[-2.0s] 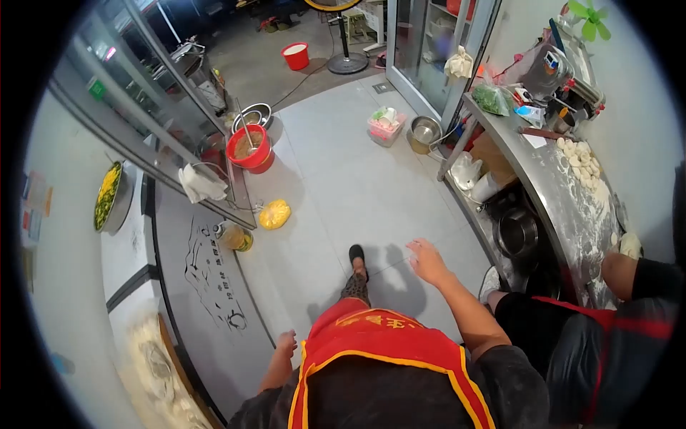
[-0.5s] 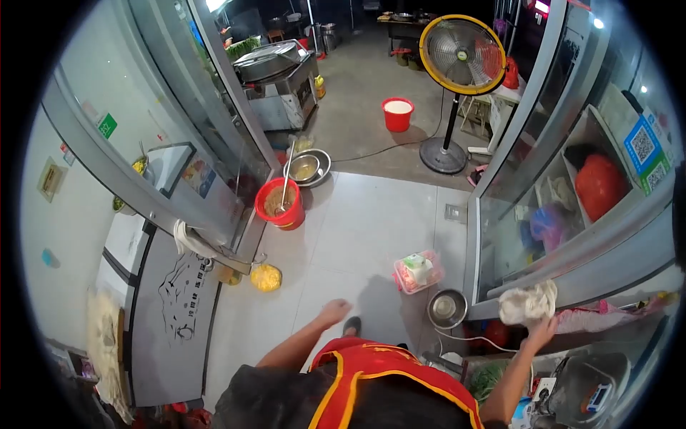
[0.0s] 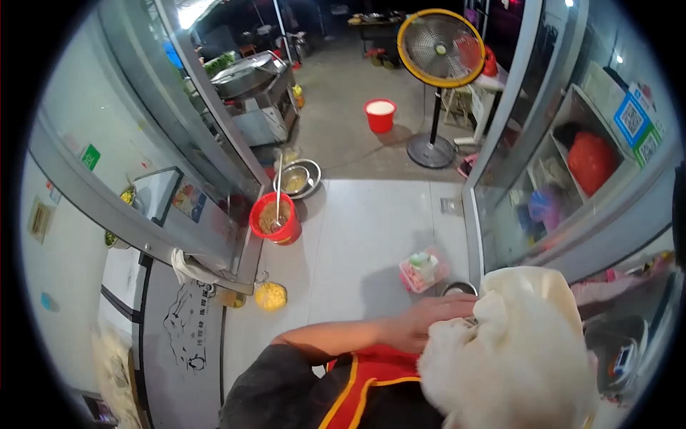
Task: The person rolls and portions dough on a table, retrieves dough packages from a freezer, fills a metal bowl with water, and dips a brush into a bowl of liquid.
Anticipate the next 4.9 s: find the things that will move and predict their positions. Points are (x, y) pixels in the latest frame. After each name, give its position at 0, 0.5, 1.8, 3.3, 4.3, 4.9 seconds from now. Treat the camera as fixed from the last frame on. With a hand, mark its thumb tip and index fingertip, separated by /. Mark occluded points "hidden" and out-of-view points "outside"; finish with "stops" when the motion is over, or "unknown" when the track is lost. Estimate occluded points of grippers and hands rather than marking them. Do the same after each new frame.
white cloth towel: (509, 349) (419, 355) (491, 373) (433, 282) (532, 272) (526, 285)
left hand: (455, 349)/(484, 308) (420, 346)/(438, 322) (444, 344)/(460, 323) (454, 287)/(465, 279) (396, 310)/(394, 309) (343, 337)/(339, 339)

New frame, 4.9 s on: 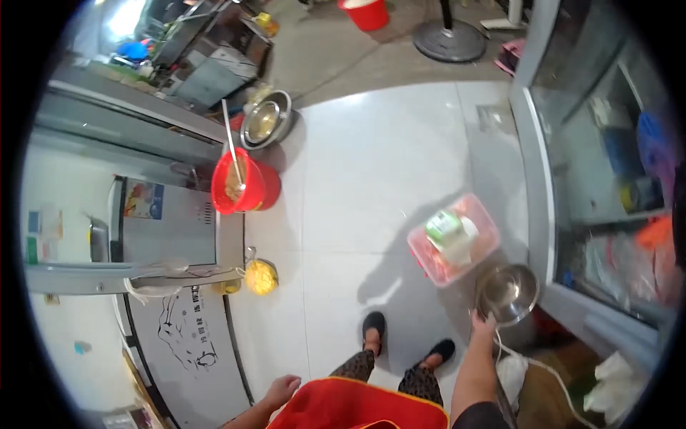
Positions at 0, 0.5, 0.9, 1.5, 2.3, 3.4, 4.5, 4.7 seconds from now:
stainless steel bowl: (507, 295) (506, 298) (510, 300) (457, 342) (421, 342) (480, 107) outside outside
left hand: (298, 382)/(298, 380) (304, 370)/(307, 368) (312, 385)/(315, 379) outside/(365, 413) (326, 404)/(347, 389) (193, 88)/(214, 99) (238, 57)/(239, 59) (237, 29)/(237, 31)
right hand: (490, 314)/(483, 311) (486, 325)/(483, 325) (485, 328)/(490, 326) outside outside (489, 124)/(483, 129) outside outside

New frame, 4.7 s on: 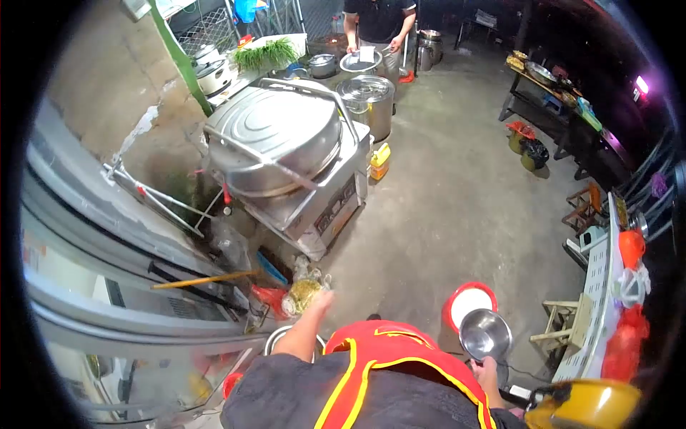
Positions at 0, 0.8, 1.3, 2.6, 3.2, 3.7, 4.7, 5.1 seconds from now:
stainless steel bowl: (485, 335) (489, 139) (494, 125) (445, 72) (436, 71) (437, 70) (438, 58) (433, 55)
left hand: (333, 296)/(331, 300) (393, 92)/(395, 97) (372, 59)/(374, 63) (327, 63)/(328, 66) (341, 83)/(342, 86) (366, 97)/(368, 98) (391, 85)/(393, 86) (398, 72)/(399, 73)
right hand: (477, 358)/(479, 357) (496, 155)/(494, 155) (495, 129)/(493, 129) (450, 76)/(448, 78) (439, 73)/(438, 75) (440, 73)/(438, 76) (444, 61)/(444, 63) (441, 57)/(440, 59)

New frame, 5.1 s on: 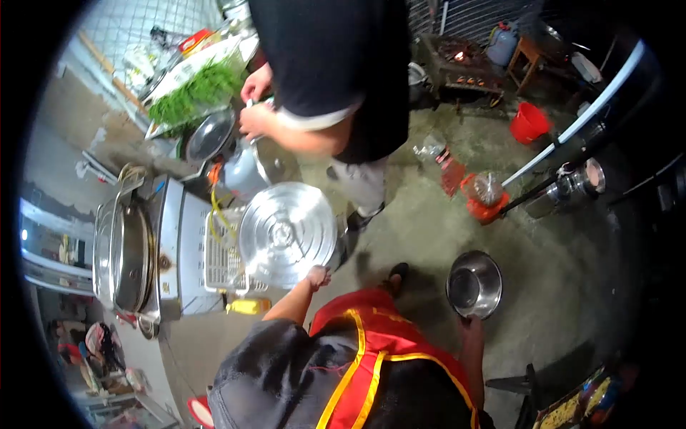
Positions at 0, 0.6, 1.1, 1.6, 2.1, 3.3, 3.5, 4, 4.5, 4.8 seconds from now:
stainless steel bowl: (474, 285) (531, 238) (508, 149) (475, 101) (411, 42) (319, 14) (321, 9) (322, 11) stops
left hand: (328, 267)/(331, 268) (427, 177)/(427, 181) (390, 199)/(392, 200) (367, 104)/(369, 108) (389, 38)/(389, 48) (321, 17)/(321, 17) (322, 13)/(323, 13) (322, 16)/(324, 15) stops
right hand: (470, 313)/(466, 312) (527, 257)/(526, 258) (517, 164)/(516, 164) (485, 111)/(483, 114) (426, 47)/(425, 49) (404, 24)/(404, 26) (399, 18)/(399, 20) (408, 32)/(410, 34) (405, 26)/(404, 28) (404, 25)/(405, 30)

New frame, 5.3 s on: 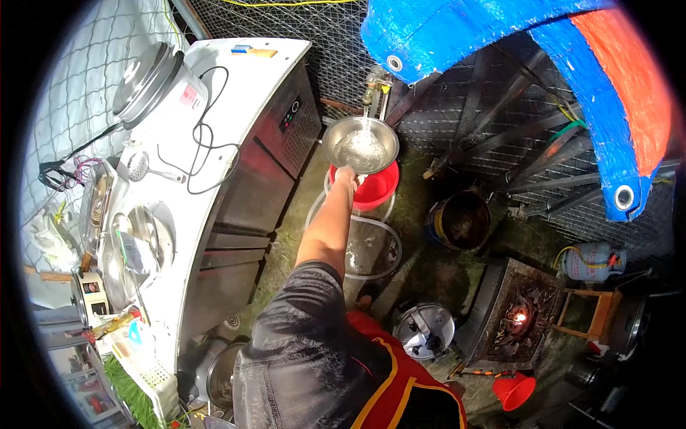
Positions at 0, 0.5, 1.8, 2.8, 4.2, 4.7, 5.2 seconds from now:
stainless steel bowl: (360, 146) (360, 148) (355, 138) (252, 347) (225, 380) (228, 387) (237, 394)
left hand: (351, 166)/(355, 163) (352, 171)/(357, 171) (347, 163)/(351, 164) (255, 367)/(263, 366) (249, 394)/(250, 392) (255, 395)/(254, 396) (261, 403)/(262, 403)
right hand: (450, 381)/(445, 386) (448, 378)/(443, 381) (453, 374)/(450, 373) (402, 321)/(400, 318) (280, 241)/(282, 241) (300, 241)/(301, 239) (270, 269)/(273, 270)

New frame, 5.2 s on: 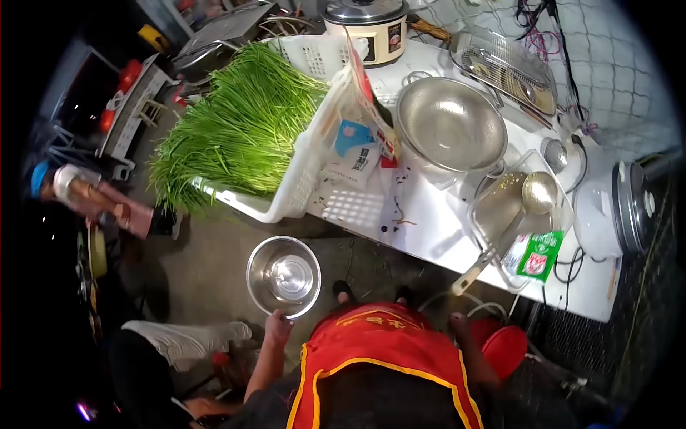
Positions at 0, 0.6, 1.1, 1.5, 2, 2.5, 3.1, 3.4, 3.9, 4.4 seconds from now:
stainless steel bowl: (283, 277) (248, 271) (242, 276) (235, 277) (230, 287) (232, 289) (219, 288) (195, 275) (163, 237) (153, 201)
white plastic basket of chives: (263, 129) (263, 129) (263, 129) (263, 129) (263, 129) (256, 149) (269, 152) (262, 153) (295, 140) (250, 141)
round metal colander: (450, 123) (450, 123) (449, 128) (459, 128) (424, 120) (424, 120) (424, 120) hidden hidden hidden
left hand: (288, 316)/(285, 312) (252, 312)/(247, 304) (246, 315)/(243, 309) (234, 306)/(237, 307) (230, 315)/(234, 315) (245, 327)/(241, 324) (225, 317)/(231, 317) (200, 301)/(205, 300) (160, 260)/(164, 261) (146, 221)/(149, 222)
right hand: (447, 318)/(447, 320) (438, 162)/(425, 164) (477, 145)/(460, 147) (462, 145)/(450, 147) (276, 173)/(309, 152) (290, 190)/(304, 161) (316, 177)/(322, 150) (312, 171)/(326, 152) (349, 167)/(371, 145) (253, 37)/(268, 21)

